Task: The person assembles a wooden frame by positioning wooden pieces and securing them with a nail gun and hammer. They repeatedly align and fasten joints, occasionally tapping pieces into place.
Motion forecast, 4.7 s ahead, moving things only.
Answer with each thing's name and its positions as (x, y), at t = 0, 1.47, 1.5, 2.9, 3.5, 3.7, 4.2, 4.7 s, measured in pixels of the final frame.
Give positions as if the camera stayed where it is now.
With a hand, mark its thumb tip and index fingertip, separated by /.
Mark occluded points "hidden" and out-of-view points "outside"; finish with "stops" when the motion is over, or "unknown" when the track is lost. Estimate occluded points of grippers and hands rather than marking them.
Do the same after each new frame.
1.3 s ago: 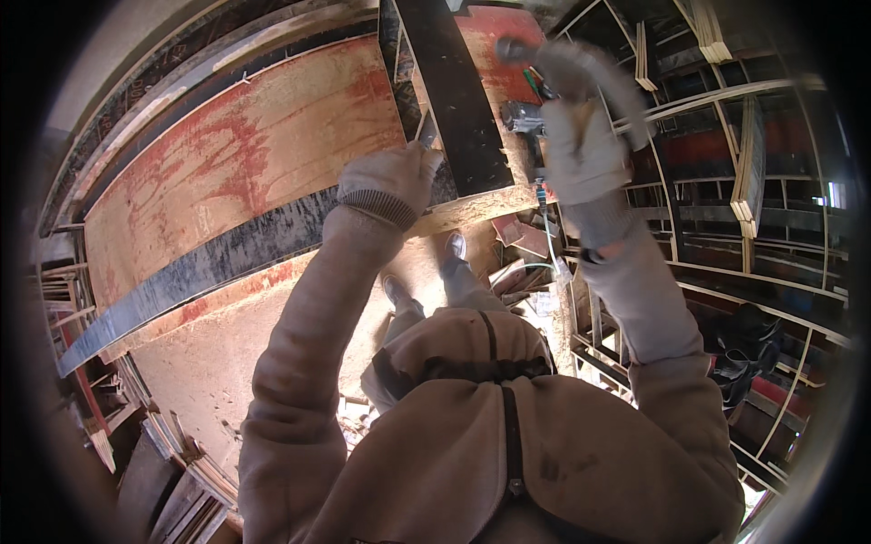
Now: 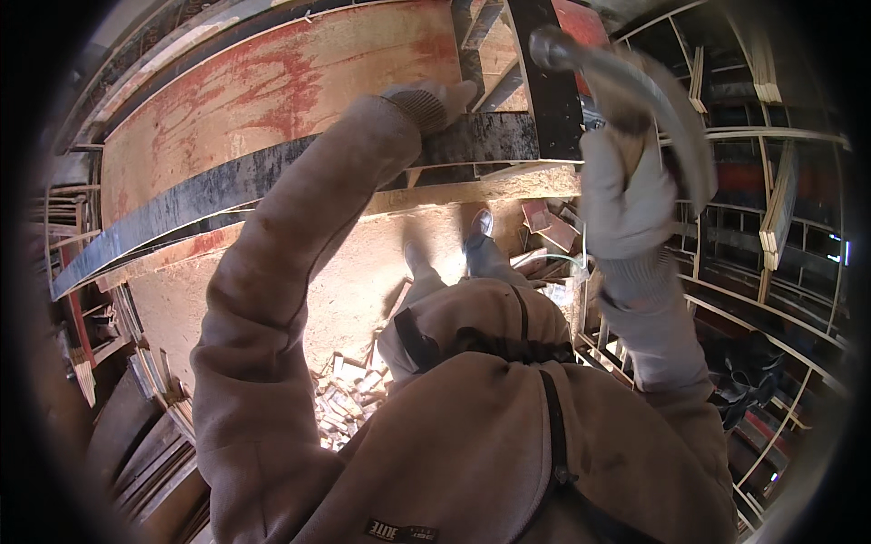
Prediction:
claw hammer with wooden handle: (631, 109) (610, 165) (615, 165) (550, 249) (447, 227) (472, 226) (459, 209) (457, 205)
large black plywood frame: (408, 136) (407, 144) (406, 145) (448, 124) (451, 153) (443, 137) (470, 151) (482, 145)
left hand: (478, 90)/(447, 105) (484, 151)/(445, 137) (485, 150)/(445, 138) (447, 122)/(439, 112) (454, 95)/(442, 104) (443, 94)/(438, 95) (441, 90)/(437, 87) (434, 112)/(438, 90)
right hand: (562, 154)/(569, 132) (627, 176)/(641, 170) (620, 179)/(635, 173) (548, 237)/(526, 242) (460, 204)/(450, 208) (476, 206)/(465, 207) (461, 191)/(450, 193) (456, 185)/(449, 188)

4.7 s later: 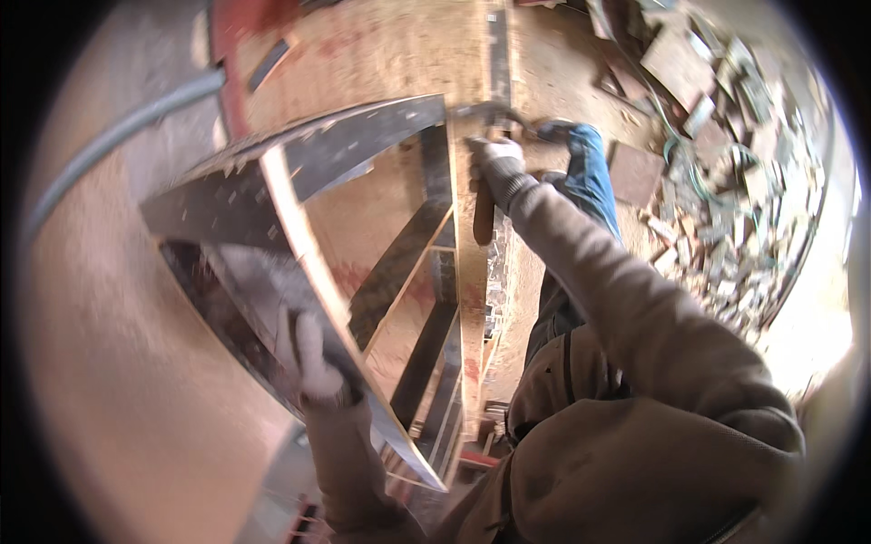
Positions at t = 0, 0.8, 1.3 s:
claw hammer with wooden handle: (490, 143) (182, 449) (299, 453)
large black plywood frame: (333, 279) (382, 349) (392, 398)
left hand: (317, 314)/(300, 290) (378, 412)/(376, 400) (370, 429)/(362, 417)
right hand: (461, 144)/(465, 151) (261, 478)/(226, 444) (315, 467)/(295, 445)

